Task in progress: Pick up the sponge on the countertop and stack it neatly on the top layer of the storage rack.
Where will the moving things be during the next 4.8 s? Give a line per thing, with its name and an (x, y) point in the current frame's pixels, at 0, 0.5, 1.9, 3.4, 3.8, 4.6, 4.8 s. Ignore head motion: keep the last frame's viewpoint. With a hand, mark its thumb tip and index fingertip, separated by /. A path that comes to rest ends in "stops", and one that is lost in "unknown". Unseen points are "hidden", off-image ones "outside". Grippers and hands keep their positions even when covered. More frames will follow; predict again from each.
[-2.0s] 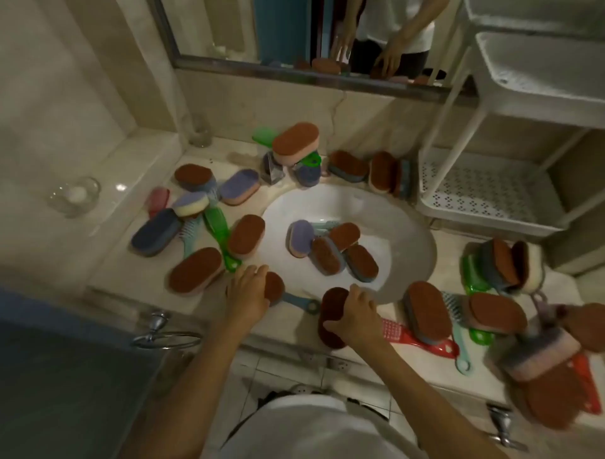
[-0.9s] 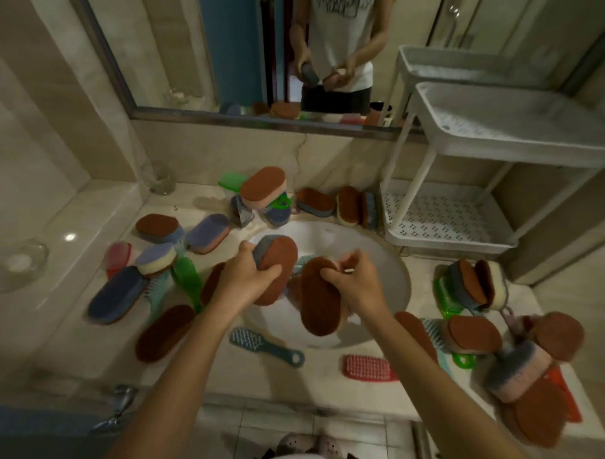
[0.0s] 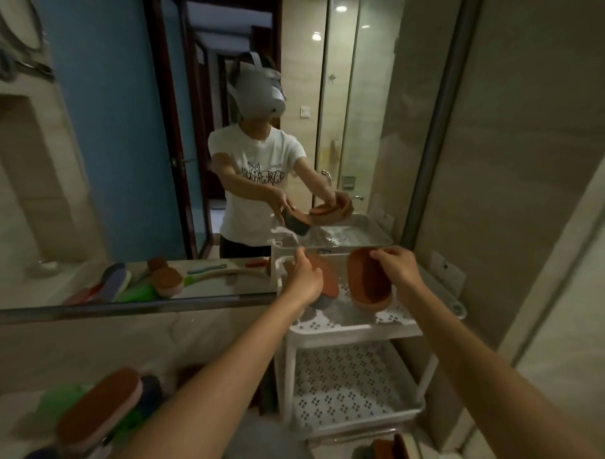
blue oval sponge with brown top: (320, 278) (311, 280) (303, 276) (304, 283) stops
pink oval sponge with brown top: (369, 279) (369, 289) (334, 275) (338, 281) stops
left hand: (315, 265)/(303, 242) (320, 301)/(335, 273) (308, 291)/(301, 261) outside outside outside outside
right hand: (371, 249)/(372, 252) (370, 264)/(373, 259) (330, 285)/(328, 260) outside outside outside outside

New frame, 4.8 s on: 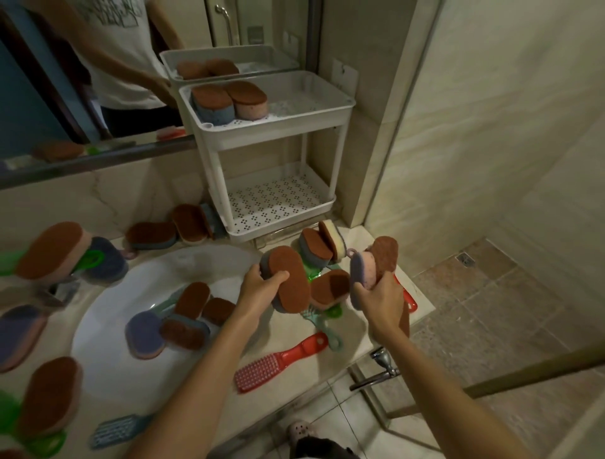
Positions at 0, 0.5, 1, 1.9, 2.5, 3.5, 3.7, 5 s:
blue oval sponge with brown top: (285, 279) (242, 152) (217, 61) (219, 79) (233, 79) (299, 56) (297, 73) hidden
pink sponge with brown top and purple base: (363, 276) (301, 137) (279, 61) (273, 85) (272, 88) (278, 94) stops
left hand: (284, 270)/(273, 267) (232, 129)/(220, 125) (208, 29)/(210, 43) (211, 55)/(216, 60) (223, 57)/(234, 60) (273, 53)/(278, 56) (292, 102)/(279, 81) (263, 49)/(264, 59)
right hand: (355, 283)/(373, 280) (297, 157)/(320, 140) (280, 66)/(289, 50) (269, 95)/(269, 75) (267, 103)/(265, 82) (293, 66)/(307, 41) (293, 78)/(300, 58) (297, 70)/(284, 62)

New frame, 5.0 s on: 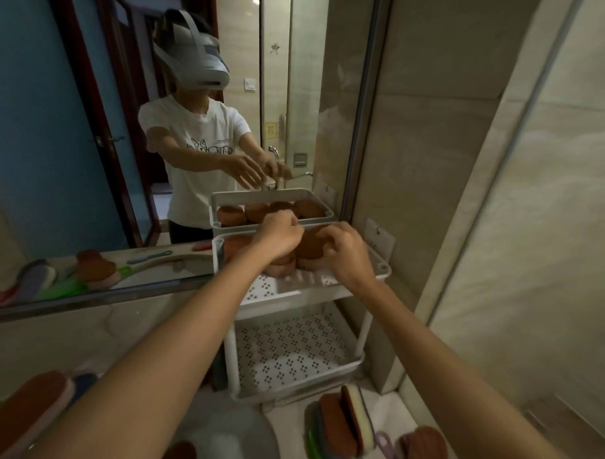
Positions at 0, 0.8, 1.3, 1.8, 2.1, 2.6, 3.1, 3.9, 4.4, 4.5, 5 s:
pink oval sponge with brown top: hidden outside outside outside outside (334, 405) (278, 263) (282, 279) (286, 281) (286, 281) (274, 282)
pink oval sponge with brown top: (423, 445) (423, 445) (423, 445) (423, 445) (424, 448) (390, 374) (343, 238) (328, 268) (330, 271) (329, 271) (340, 272)
left hand: (298, 222)/(298, 227) outside outside outside (342, 450)/(331, 440) (337, 379)/(313, 364) (293, 244)/(286, 215) (293, 257)/(293, 261) (288, 263)/(288, 265) (287, 266)/(288, 265) (329, 327)/(336, 315)
right hand: (330, 242)/(318, 231) outside outside outside/(381, 447) (392, 449)/(437, 452) (390, 417)/(410, 390) (360, 266)/(358, 242) (346, 278)/(324, 267) (341, 280)/(324, 269) (341, 280)/(325, 269) (385, 369)/(374, 351)

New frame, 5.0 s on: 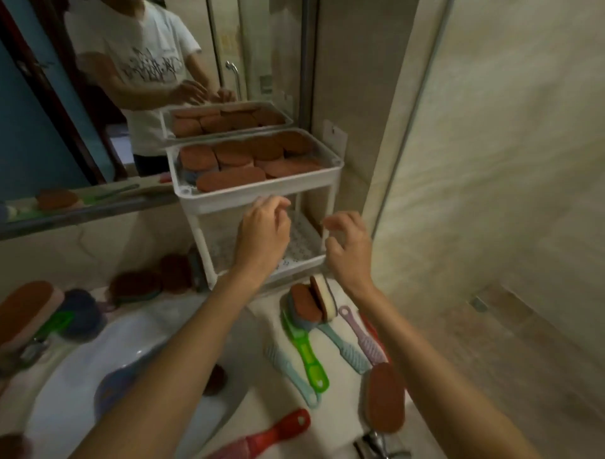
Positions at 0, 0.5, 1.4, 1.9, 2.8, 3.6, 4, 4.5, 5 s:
pink oval sponge with brown top: (384, 397) (387, 393) (263, 332) (265, 308) (191, 132) (196, 145) stops
yellow oval sponge with brown top: (323, 296) (323, 296) (321, 292) (328, 272) (244, 126) (238, 139) (235, 137) (231, 141) (228, 142)
left hand: (279, 205)/(286, 197) (324, 368)/(333, 366) (260, 320)/(246, 318) (268, 292)/(260, 289) (187, 111)/(183, 120) (184, 126)/(187, 139) (182, 129)/(182, 141) (198, 130)/(182, 120) (193, 135)/(188, 127)
right hand: (332, 239)/(323, 227) (365, 397)/(389, 373) (317, 304)/(331, 288) (333, 288)/(339, 270) (252, 114)/(261, 113) (251, 125)/(259, 128) (247, 127)/(253, 129) (229, 132)/(237, 114) (226, 136)/(227, 126)

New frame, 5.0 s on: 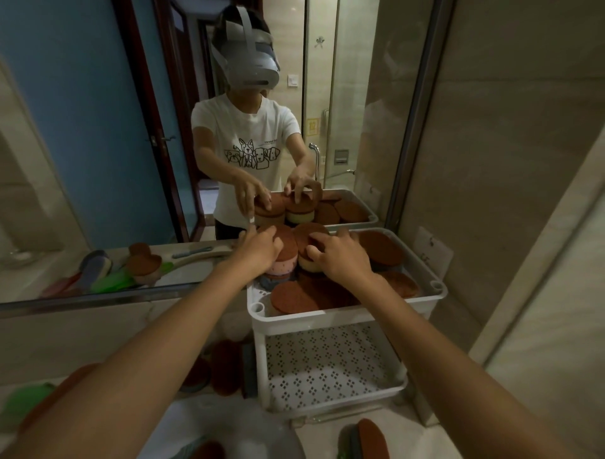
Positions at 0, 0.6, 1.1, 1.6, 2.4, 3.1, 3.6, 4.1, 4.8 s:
blue oval sponge with brown top: (368, 440) (368, 440) (369, 442) (374, 444) outside outside (177, 432) (313, 245) (345, 238)
pink oval sponge with brown top: outside outside outside outside outside outside outside (253, 245) (304, 223)
left hand: (276, 235)/(272, 223) (298, 272)/(309, 269) (311, 456)/(317, 448) outside outside outside outside/(78, 431) (257, 229)/(250, 230) (301, 208)/(312, 211)
right hand: (310, 243)/(312, 228) (338, 329)/(332, 325) outside/(383, 448) (352, 457)/(388, 445) outside outside outside/(162, 457) (323, 246)/(336, 255) (356, 221)/(355, 214)

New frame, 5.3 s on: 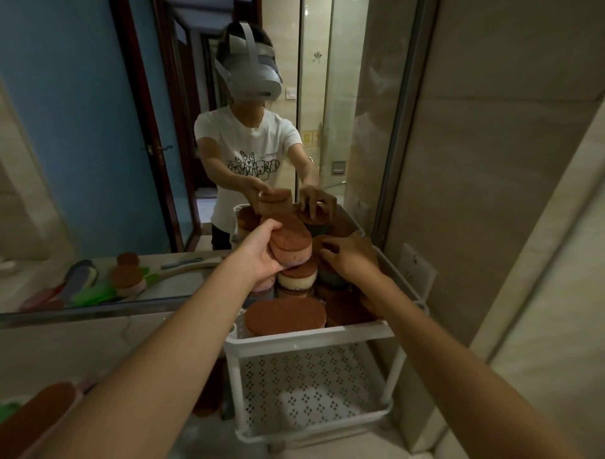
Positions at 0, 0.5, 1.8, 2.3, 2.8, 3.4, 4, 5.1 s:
pink oval sponge with brown top: (288, 238) (341, 218) (366, 251) stops
blue sponge with navy and brown faces: outside outside outside outside outside outside outside (219, 280)
yellow sponge with purple and brown faces: outside outside outside outside outside outside outside (285, 298)
left hand: (285, 223)/(296, 226) (338, 206)/(348, 210) (318, 225)/(311, 211) outside/(9, 458) outside outside outside (196, 270)/(220, 280)
right hand: (319, 247)/(319, 241) (333, 241)/(348, 213) (343, 250)/(334, 239) outside outside outside outside (275, 316)/(266, 269)

